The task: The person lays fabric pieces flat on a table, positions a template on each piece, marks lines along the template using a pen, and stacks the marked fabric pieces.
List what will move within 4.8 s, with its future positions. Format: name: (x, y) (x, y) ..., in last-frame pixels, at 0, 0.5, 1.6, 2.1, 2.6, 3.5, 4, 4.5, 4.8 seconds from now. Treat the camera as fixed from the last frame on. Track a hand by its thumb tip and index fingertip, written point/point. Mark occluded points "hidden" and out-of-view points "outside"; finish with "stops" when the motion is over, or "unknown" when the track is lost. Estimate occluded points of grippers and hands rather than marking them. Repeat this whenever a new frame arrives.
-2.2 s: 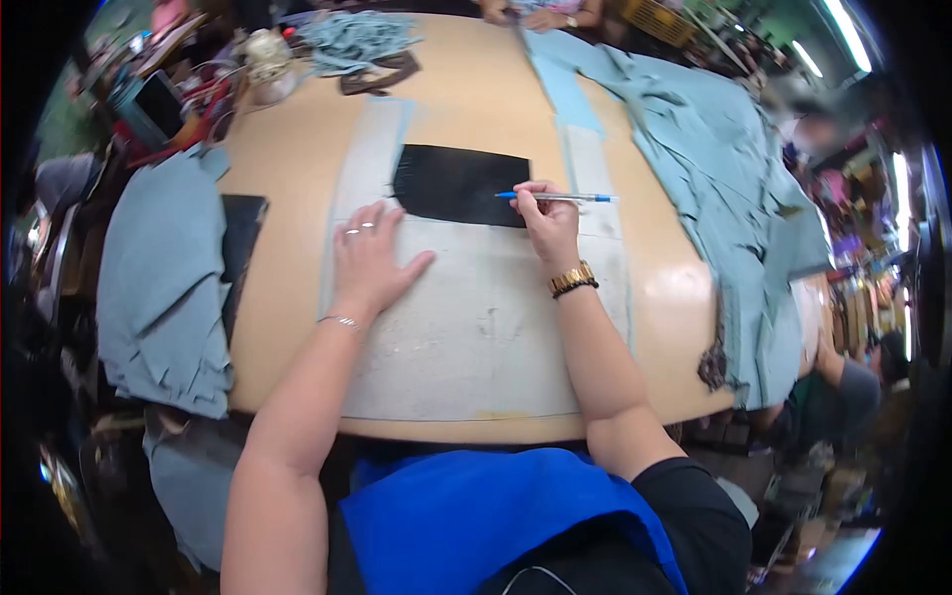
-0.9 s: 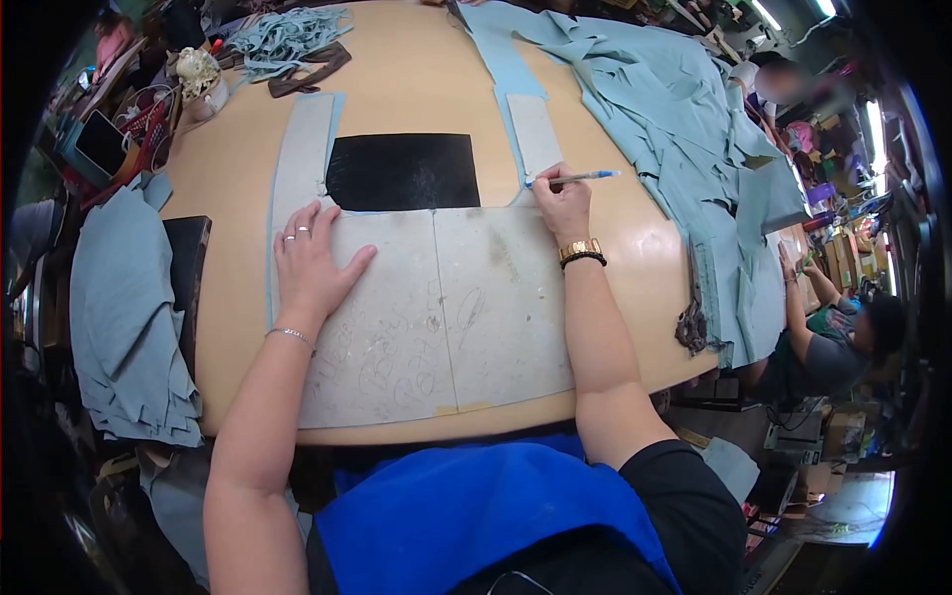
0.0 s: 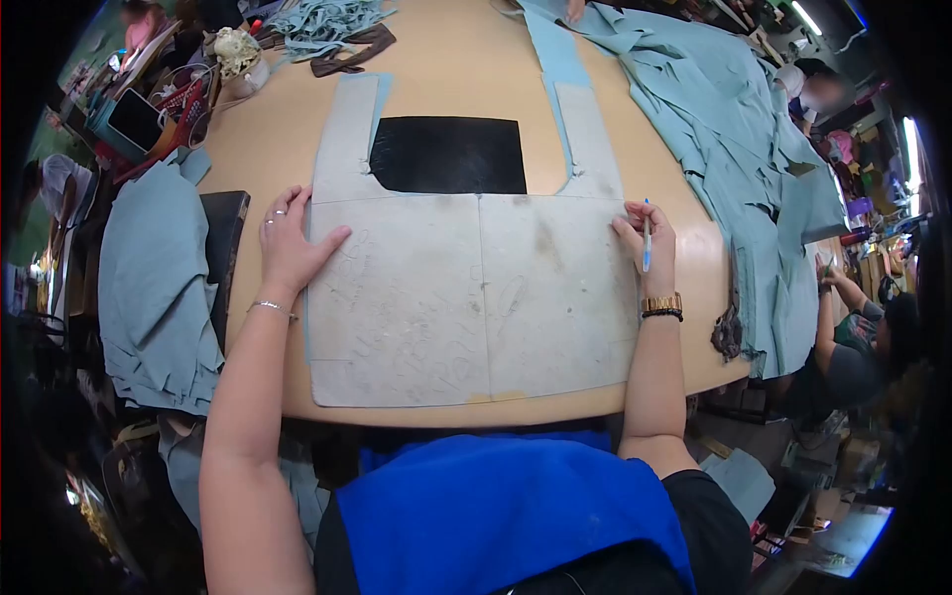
blue ballpoint pen: (647, 238) (646, 239) (476, 145) (406, 147) (408, 150) (669, 297) (749, 339) (666, 277) (591, 284)
grey cardboard template: (482, 283) (479, 281) (472, 286) (468, 291) (493, 301) (534, 317) (562, 288) (693, 206) (693, 206)
light blue fabric piece: (382, 97) (382, 97) (382, 97) (382, 97) (382, 97) (382, 97) (382, 97) (403, 261) (143, 374)
left hand: (341, 231)/(307, 190) (338, 229)/(307, 189) (340, 230)/(324, 187) (341, 231)/(327, 189) unknown
right hand: (614, 221)/(627, 208) (613, 225)/(625, 209) (437, 148)/(431, 142) (373, 170)/(380, 167) (375, 171)/(380, 168) (650, 280)/(675, 257) (727, 284)/(730, 267) (650, 251)/(670, 223) (568, 268)/(572, 236)

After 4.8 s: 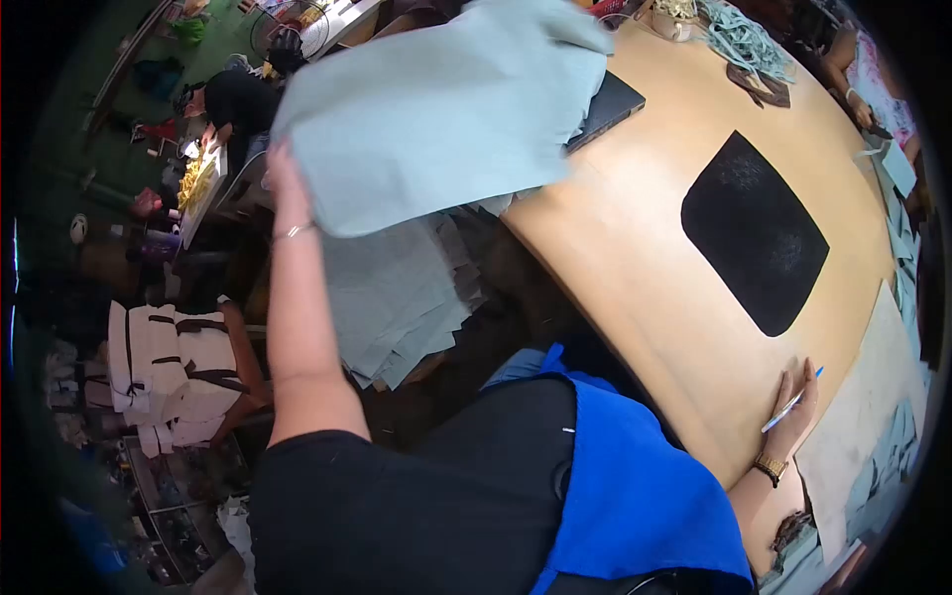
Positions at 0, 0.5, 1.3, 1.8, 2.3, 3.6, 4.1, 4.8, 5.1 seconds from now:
blue ballpoint pen: (791, 402) (794, 406) (797, 405) (770, 401) (819, 475) hidden (791, 458) hidden hidden
light blue fabric piece: (439, 119) (383, 269) (509, 309) stops
light blue fabric piece: (513, 73) (513, 73) (595, 74) (703, 245) (755, 333) (894, 215) (777, 300) hidden (892, 372)
left hand: (284, 135)/(288, 133) (311, 253)/(292, 255) (645, 33)/(662, 32) (765, 369)/(804, 363) (780, 303)/(790, 298) (794, 120)/(811, 116) (668, 267)/(695, 270) unknown
right hand: (791, 376)/(810, 359) (796, 381)/(812, 365) (797, 384)/(815, 375) (761, 378)/(791, 355) (825, 444)/(840, 422) unknown

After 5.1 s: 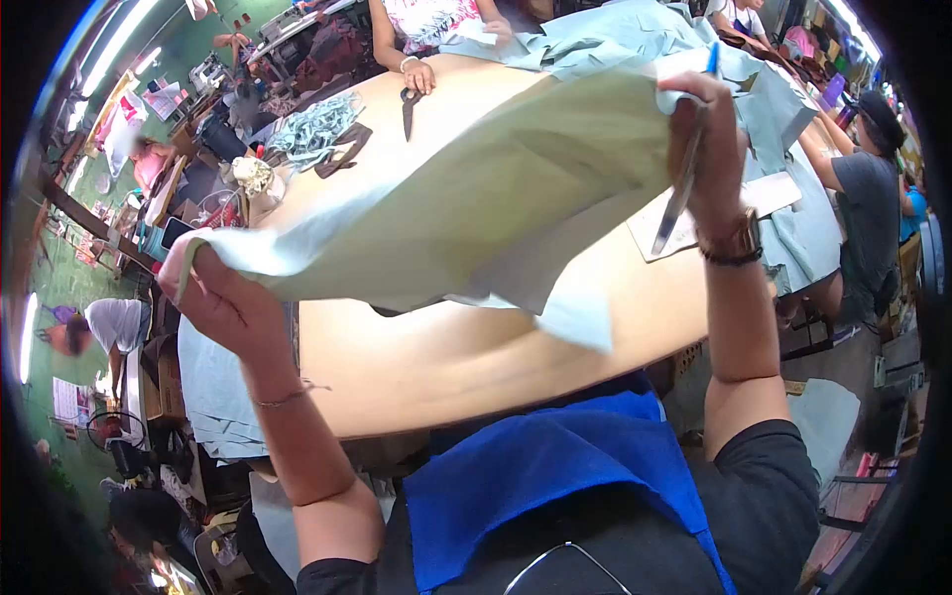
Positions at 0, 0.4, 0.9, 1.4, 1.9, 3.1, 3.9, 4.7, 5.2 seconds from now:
blue ballpoint pen: (689, 155) (656, 90) outside (607, 244) (611, 242) (709, 237) (828, 126) (623, 238) (622, 243)
grey cardboard template: (669, 226) (669, 226) (669, 226) (669, 226) (669, 226) (669, 226) (654, 87) (494, 288) (492, 288)
light blue fabric piece: (476, 208) (460, 176) outside (462, 231) (512, 378) stops
left hand: (201, 246)/(197, 230) (263, 179)/(267, 174) (216, 86)/(212, 73) (377, 324)/(388, 306) (386, 301)/(366, 284) (490, 400)/(477, 351) (459, 356)/(450, 313) (373, 312)/(356, 298) (373, 304)/(354, 290)
right hand: (669, 90)/(669, 68) (628, 45)/(620, 32) outside (595, 237)/(590, 233) (590, 238)/(595, 220) (700, 229)/(728, 224) (755, 51)/(747, 32) (595, 239)/(604, 212) (596, 245)/(614, 214)

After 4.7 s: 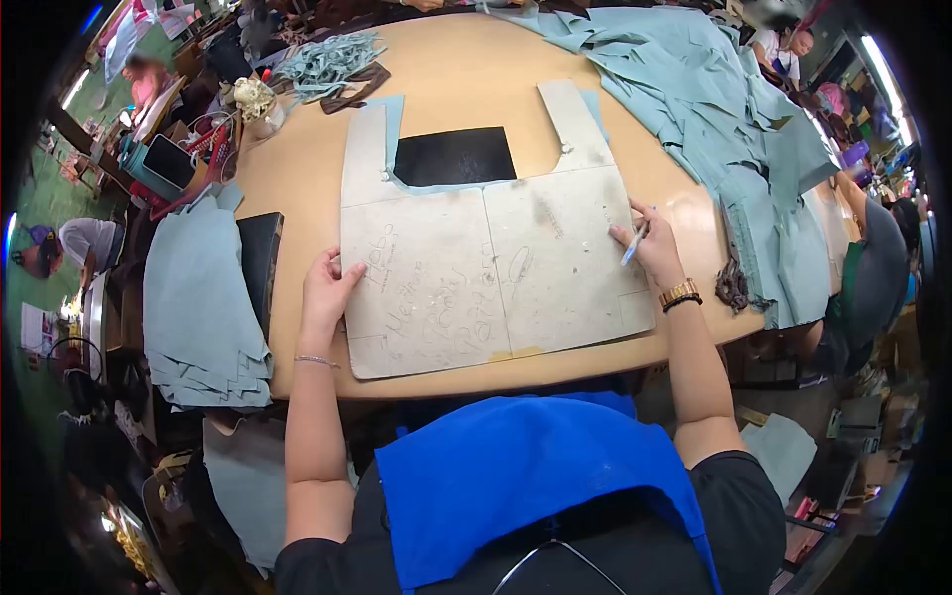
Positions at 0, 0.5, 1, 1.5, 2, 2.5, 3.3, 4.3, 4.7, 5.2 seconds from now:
blue ballpoint pen: (637, 238) (634, 242) (628, 233) (637, 238) (640, 238) (632, 197) (519, 176) (525, 160) (425, 145) (421, 148)
left hand: (360, 265)/(343, 246) (361, 256)/(343, 238) (362, 253)/(342, 236) (360, 258)/(340, 236) (364, 260)/(341, 238) (449, 214)/(441, 180) (470, 215)/(464, 190) (437, 227)/(405, 194) (439, 227)/(407, 195) (439, 226)/(399, 186)
right hand: (610, 233)/(622, 208) (608, 239)/(630, 212) (606, 233)/(625, 211) (624, 233)/(629, 216) (623, 228)/(630, 213) (611, 171)/(591, 172) (493, 184)/(499, 184) (492, 162)/(492, 159) (400, 161)/(404, 161) (397, 166)/(402, 167)

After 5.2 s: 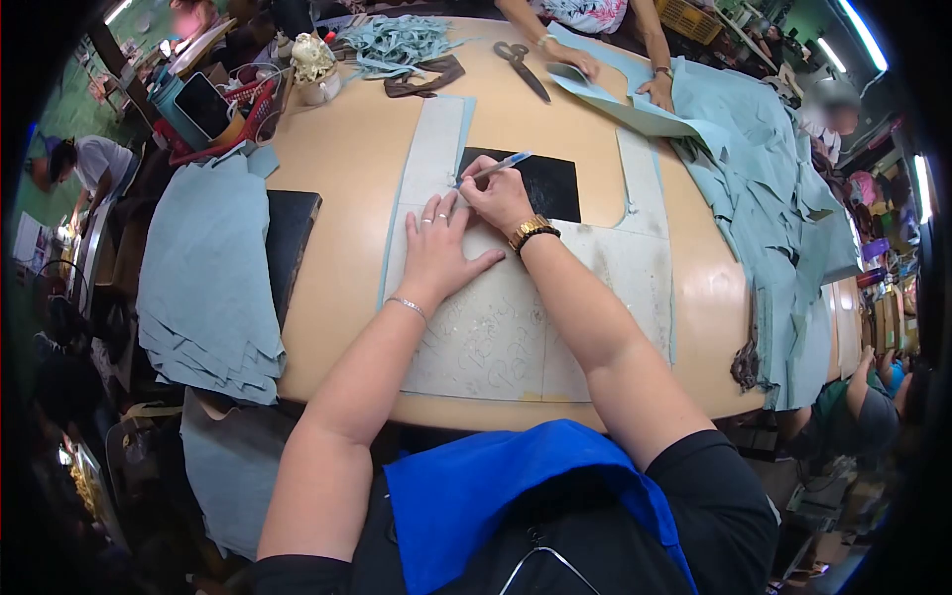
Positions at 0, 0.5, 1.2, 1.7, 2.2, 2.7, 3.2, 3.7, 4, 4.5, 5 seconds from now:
blue ballpoint pen: (495, 167) (590, 176) (665, 214) (666, 213) (701, 300) (788, 333) (658, 301) stops
grey cardboard template: (533, 306) (539, 300) (538, 297) (539, 296) (564, 331) (705, 237) (718, 224) stops
light blue fabric piece: (467, 126) (467, 126) (467, 126) (467, 126) (467, 126) (525, 293) (257, 329) (201, 506) (216, 520) outside outside
left hand: (497, 255)/(462, 201) (495, 254)/(468, 211) (497, 254)/(470, 211) (495, 254)/(471, 211) (514, 302)/(500, 251) (415, 260)/(383, 239) (120, 336)/(143, 325) (195, 537)/(194, 544) (224, 476)/(199, 483) (241, 449)/(220, 454) (256, 278)/(234, 251)
right hand: (466, 180)/(470, 181) (558, 175)/(557, 176) (641, 211)/(642, 213) (640, 210)/(641, 212) (690, 285)/(697, 278) (795, 316)/(800, 313) (644, 291)/(654, 264) (639, 290)/(647, 265) (637, 292)/(647, 266) (637, 295)/(648, 269) (641, 297)/(652, 274)

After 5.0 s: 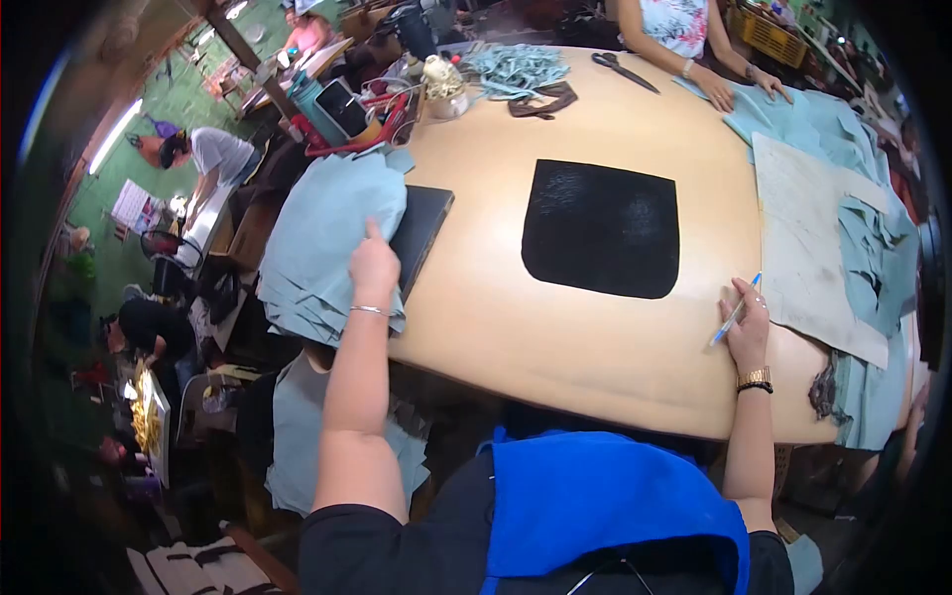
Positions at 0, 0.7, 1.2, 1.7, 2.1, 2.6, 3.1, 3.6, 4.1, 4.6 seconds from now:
blue ballpoint pen: (736, 309) (737, 309) (738, 308) (738, 308) (737, 310) (737, 310) (737, 309) (738, 309) (737, 311) (684, 306)
light blue fabric piece: (339, 226) (366, 235) (374, 229) (385, 231) (425, 236) (425, 236) (425, 236) (368, 227) (401, 211) (393, 223)
left hand: (388, 253)/(371, 229) (393, 267)/(386, 257) (486, 169)/(487, 179) (468, 261)/(441, 221) (520, 224)/(526, 207) unknown
right hand: (728, 305)/(739, 283) (728, 305)/(738, 283) (728, 303)/(739, 283) (728, 303)/(739, 284) (729, 304)/(740, 285) (729, 304)/(740, 285) (730, 303)/(740, 285) (729, 304)/(739, 285) (727, 301)/(739, 285) (636, 312)/(662, 259)

